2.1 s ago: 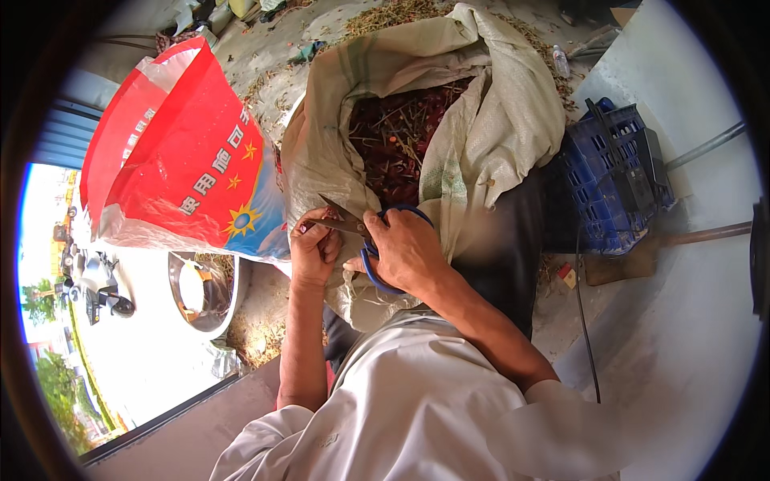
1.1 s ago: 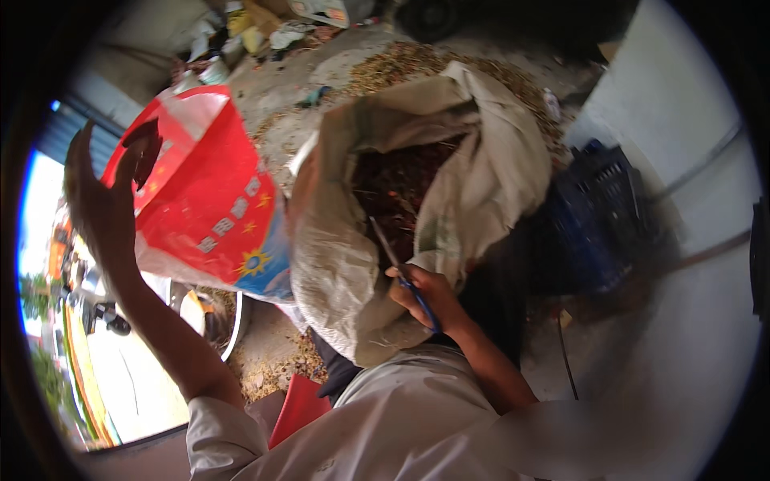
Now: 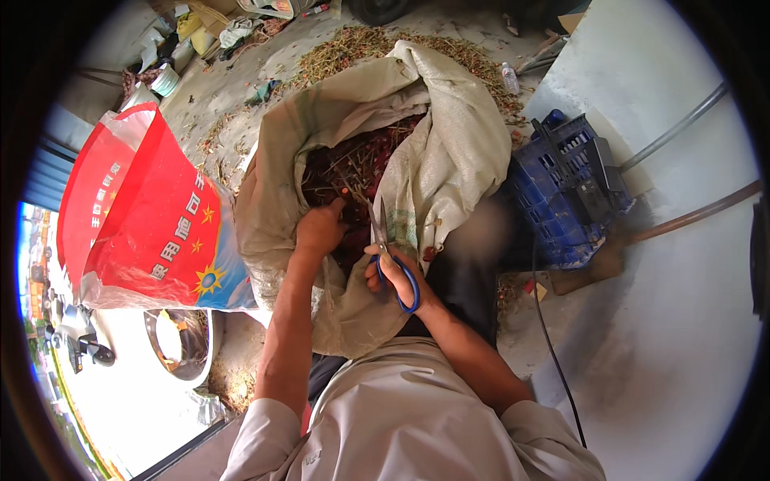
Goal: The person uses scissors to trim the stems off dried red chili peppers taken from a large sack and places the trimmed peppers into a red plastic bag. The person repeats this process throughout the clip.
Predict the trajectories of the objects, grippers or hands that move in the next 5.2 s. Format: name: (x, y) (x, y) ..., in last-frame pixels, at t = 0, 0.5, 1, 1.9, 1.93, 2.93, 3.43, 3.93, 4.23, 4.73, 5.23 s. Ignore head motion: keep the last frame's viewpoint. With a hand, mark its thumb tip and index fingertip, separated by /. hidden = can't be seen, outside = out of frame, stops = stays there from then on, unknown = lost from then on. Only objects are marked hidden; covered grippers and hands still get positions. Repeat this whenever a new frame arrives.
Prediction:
blue-handled scissors: (385, 250) (383, 254) (374, 262) (376, 258) (375, 258) (381, 256) (368, 272) (356, 274) (360, 276) (372, 269) (354, 274)
dried red chili pepper: hidden (326, 218) (306, 212) (345, 253) (344, 253) hidden hidden hidden hidden hidden hidden
dried red chili pepper: hidden hidden hidden hidden hidden (325, 233) (308, 230) (317, 255) (319, 255) (323, 260) (316, 260)
left hand: (343, 228)/(342, 206) (312, 216)/(302, 204) (295, 211)/(289, 204) (340, 250)/(339, 243) (338, 250)/(337, 243) (326, 239)/(324, 231) (297, 233)/(300, 224) (314, 252)/(312, 246) (328, 252)/(326, 242) (316, 253)/(325, 249) (312, 255)/(320, 252)
right hand: (384, 257)/(369, 252) (382, 263)/(369, 255) (361, 278)/(364, 260) (350, 279)/(366, 249) (350, 280)/(366, 250) (361, 277)/(376, 255) (352, 291)/(370, 258) (341, 293)/(360, 259) (348, 294)/(367, 272) (383, 280)/(352, 280) (344, 306)/(364, 261)

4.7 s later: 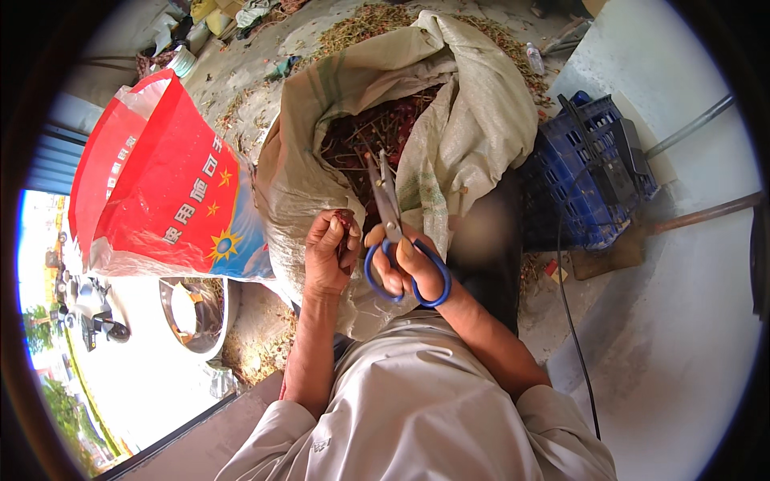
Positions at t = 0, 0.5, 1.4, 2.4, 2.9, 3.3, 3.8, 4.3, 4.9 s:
blue-handled scissors: (395, 232) (375, 240) (393, 244) (417, 225) (410, 221) (417, 233) (418, 229) (417, 230) (405, 243)
dried red chili pepper: (343, 225) (336, 225) (358, 223) hidden hidden hidden hidden hidden hidden
dried red chili pepper: hidden hidden hidden hidden (356, 185) (386, 233) (382, 224) (396, 226) (386, 232)
left hand: (336, 218)/(345, 214) (332, 220)/(340, 216) (356, 215)/(365, 218) (364, 213)/(357, 205) (341, 198)/(340, 201) (388, 252)/(392, 244) (349, 211)/(368, 221) (377, 217)/(387, 222) (390, 228)/(394, 223)
right hand: (406, 243)/(373, 244) (364, 272)/(385, 228) (376, 259)/(399, 246) (403, 234)/(404, 231) (395, 236)/(396, 225) (397, 235)/(405, 227) (398, 239)/(403, 221) (398, 244)/(402, 223) (390, 253)/(391, 223)

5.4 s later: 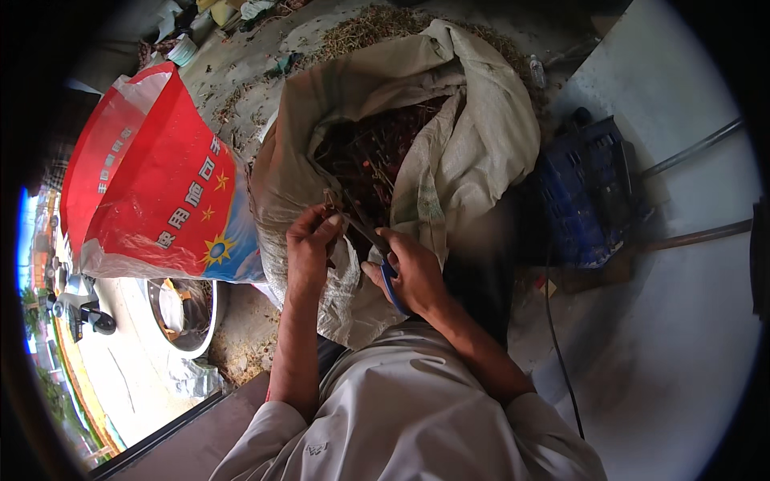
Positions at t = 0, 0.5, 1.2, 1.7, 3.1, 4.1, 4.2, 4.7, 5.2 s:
blue-handled scissors: (378, 247) (377, 256) (394, 230) (360, 256) (401, 257) (407, 242) (400, 250) (385, 251) (388, 249)
dried red chili pepper: (331, 216) (336, 224) (327, 233) (324, 245) hidden hidden hidden hidden hidden
left hand: (336, 221)/(339, 211) (344, 229)/(340, 221) (329, 234)/(335, 222) (322, 238)/(326, 236) unknown
right hand: (368, 268)/(382, 230) (366, 275)/(379, 260) (372, 253)/(386, 221) (349, 282)/(371, 244) (394, 265)/(388, 261) (397, 258)/(391, 246) (392, 259)/(387, 249) (374, 269)/(374, 255) (377, 262)/(376, 255)

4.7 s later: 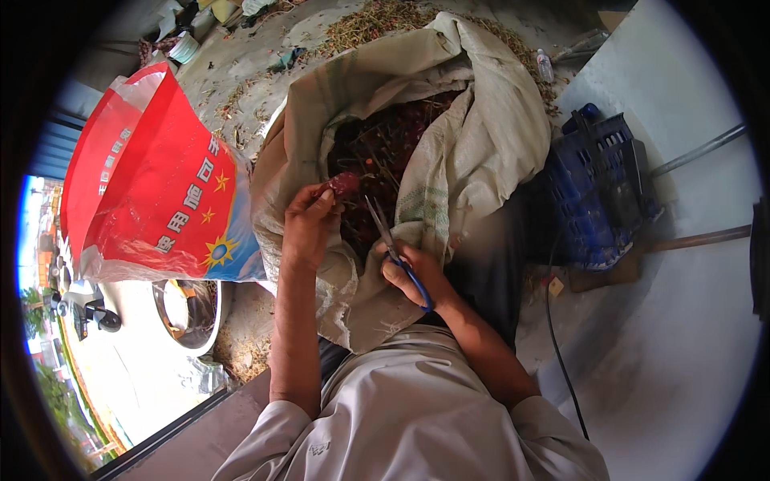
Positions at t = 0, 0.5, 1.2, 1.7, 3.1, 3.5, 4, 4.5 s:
blue-handled scissors: (392, 250) (395, 248) (390, 251) (389, 257) (387, 282) (394, 276) (440, 196) (404, 89)
dried red chili pepper: (343, 185) (339, 192) (351, 221) (346, 235) (347, 246) (360, 255) (362, 228) hidden
left hand: (330, 194)/(333, 188) (328, 201)/(323, 197) (353, 232)/(349, 221) (356, 243)/(352, 226) (350, 250)/(345, 236) (353, 258)/(352, 243) (367, 226)/(368, 214) (363, 147)/(362, 133)
right hand: (381, 269)/(381, 254) (384, 262)/(383, 254) (378, 270)/(391, 263) (374, 280)/(402, 264) (395, 295)/(379, 296) (416, 285)/(382, 279) (441, 200)/(419, 210) (422, 68)/(374, 88)

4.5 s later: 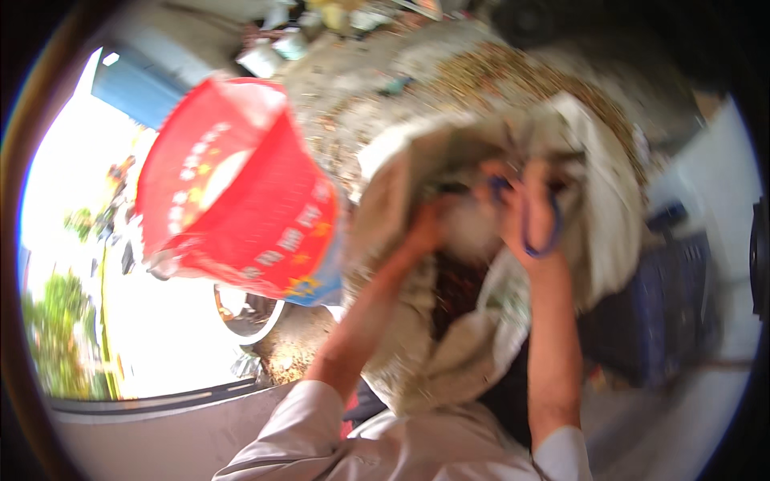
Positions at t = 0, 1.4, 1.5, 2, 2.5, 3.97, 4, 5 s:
blue-handled scissors: (520, 183) (519, 154) (524, 151) (502, 166) (492, 186) (523, 113) (532, 102) (533, 141)
dried red chili pepper: hidden (467, 173) (475, 167) (449, 164) (436, 152) (435, 158) (431, 159) hidden
left hand: (462, 216)/(464, 199) (463, 154)/(473, 162) (468, 157)/(475, 160) (456, 160)/(459, 162) (446, 153)/(447, 149) (435, 153)/(438, 148) (434, 155)/(437, 149) (483, 191)/(490, 174)
right hand: (541, 167)/(491, 172) (507, 156)/(509, 167) (504, 160)/(512, 166) (484, 179)/(497, 174) (476, 203)/(495, 191) (533, 116)/(480, 135) (539, 108)/(486, 125) (526, 122)/(513, 153)

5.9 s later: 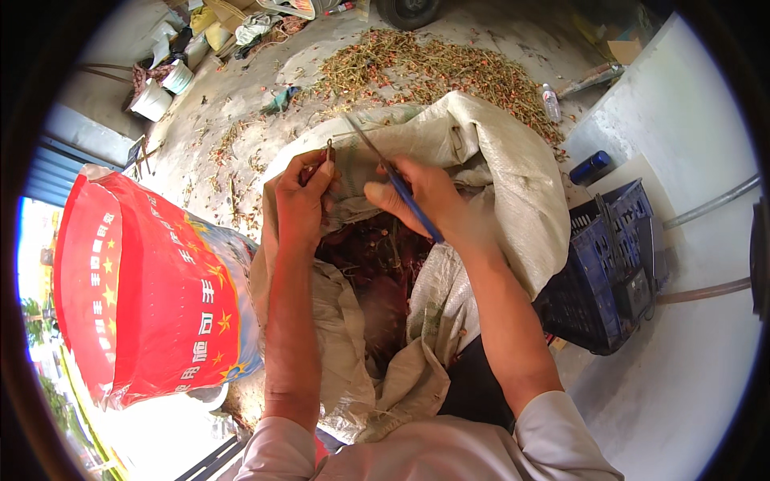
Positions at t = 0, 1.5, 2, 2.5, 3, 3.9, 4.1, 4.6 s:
blue-handled scissors: (389, 172) (389, 171) (349, 220) (350, 220) (371, 171) (396, 178) (393, 181) (365, 206)
dried red chili pepper: (320, 166) (313, 192) (288, 221) (284, 210) hidden hidden hidden hidden
left hand: (329, 162)/(328, 155) (311, 189)/(313, 177) (292, 208)/(293, 198) (294, 196)/(298, 188) (45, 238)/(35, 227) (332, 248)/(333, 237) (331, 247)/(330, 237) (321, 255)/(327, 229)
right hand: (365, 193)/(392, 182) (379, 180)/(363, 173) (337, 262)/(352, 200) (336, 252)/(363, 207) (351, 189)/(365, 190) (384, 173)/(383, 202) (382, 177)/(386, 207) (344, 221)/(366, 220)

